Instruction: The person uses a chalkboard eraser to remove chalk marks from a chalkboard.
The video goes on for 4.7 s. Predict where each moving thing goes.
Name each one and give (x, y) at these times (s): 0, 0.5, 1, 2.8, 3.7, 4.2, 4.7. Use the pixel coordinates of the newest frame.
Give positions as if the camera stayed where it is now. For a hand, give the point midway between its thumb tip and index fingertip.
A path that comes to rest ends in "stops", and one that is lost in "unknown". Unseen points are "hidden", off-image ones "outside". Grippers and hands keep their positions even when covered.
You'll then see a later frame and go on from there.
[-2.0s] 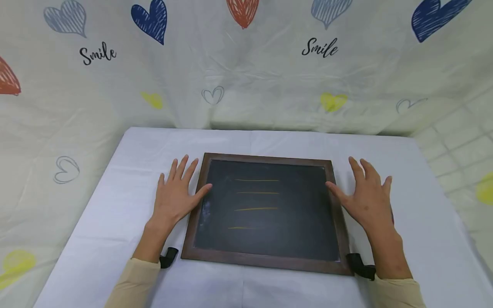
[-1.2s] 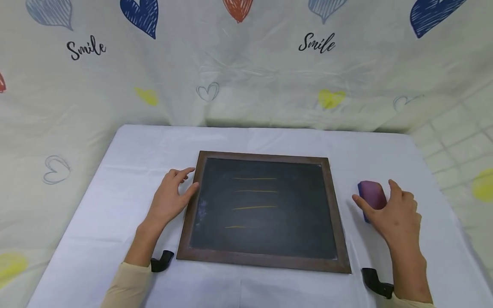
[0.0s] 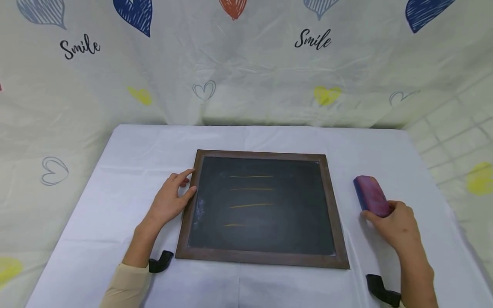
blue and purple chalkboard eraser: (372, 197) (374, 189) (374, 184) (360, 181) (318, 165) (309, 169) (298, 169)
right hand: (386, 208) (389, 201) (391, 192) (374, 166) (323, 162) (311, 169) (300, 171)

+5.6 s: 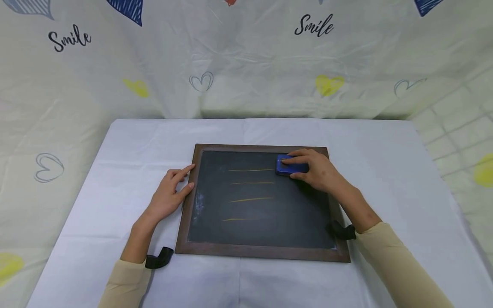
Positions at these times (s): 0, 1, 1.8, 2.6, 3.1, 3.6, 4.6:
blue and purple chalkboard eraser: (292, 166) (263, 164) (235, 165) (240, 166) (243, 167) (260, 167) (294, 170)
right hand: (294, 169) (264, 167) (236, 168) unknown

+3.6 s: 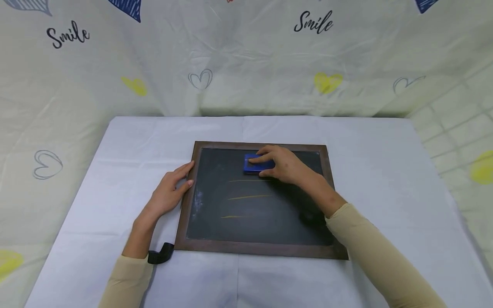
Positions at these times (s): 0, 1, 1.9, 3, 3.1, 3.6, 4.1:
blue and purple chalkboard eraser: (259, 165) (293, 168) (292, 175) (280, 179) (279, 178) (266, 178) (253, 176)
right hand: (261, 168) (296, 170) (295, 178) (283, 182) (281, 182) (267, 182) (254, 181)

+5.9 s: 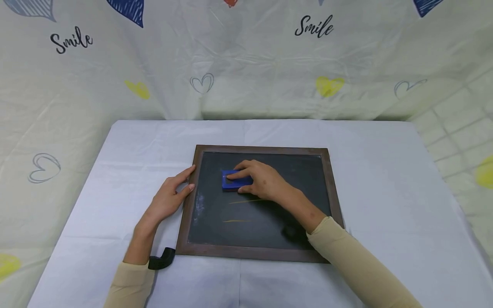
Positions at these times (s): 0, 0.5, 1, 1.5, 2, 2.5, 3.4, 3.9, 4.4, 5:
blue and purple chalkboard eraser: (237, 181) (248, 181) (260, 181) (270, 181) (280, 181) (293, 180) (297, 190) (299, 196) (298, 196) (294, 196)
right hand: (239, 184) (249, 185) (261, 185) (272, 185) (283, 184) (295, 184) (300, 195) (301, 200) (300, 201) (296, 202)

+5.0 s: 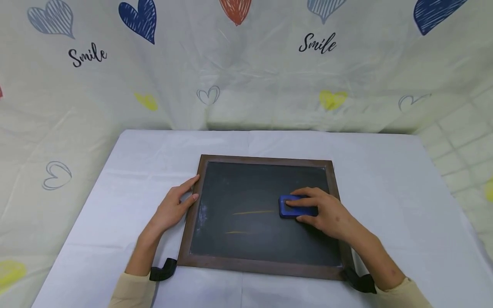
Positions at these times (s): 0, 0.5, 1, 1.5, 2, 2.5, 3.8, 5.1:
blue and purple chalkboard eraser: (297, 207) (288, 206) (279, 206) (270, 205) (260, 203) (243, 205) (252, 208) (290, 206)
right hand: (299, 213) (289, 211) (280, 210) (271, 209) (261, 208) (243, 210) (252, 213) (291, 212)

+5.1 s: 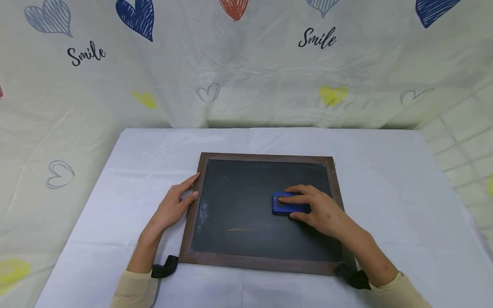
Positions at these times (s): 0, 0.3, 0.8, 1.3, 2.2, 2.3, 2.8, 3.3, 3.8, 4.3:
blue and purple chalkboard eraser: (290, 204) (291, 203) (295, 211) (297, 221) (292, 224) (289, 224) (268, 224) (250, 225) (237, 225) (232, 225)
right hand: (292, 209) (292, 209) (297, 218) (299, 228) (293, 230) (290, 230) (269, 231) (251, 232) (237, 231) (233, 231)

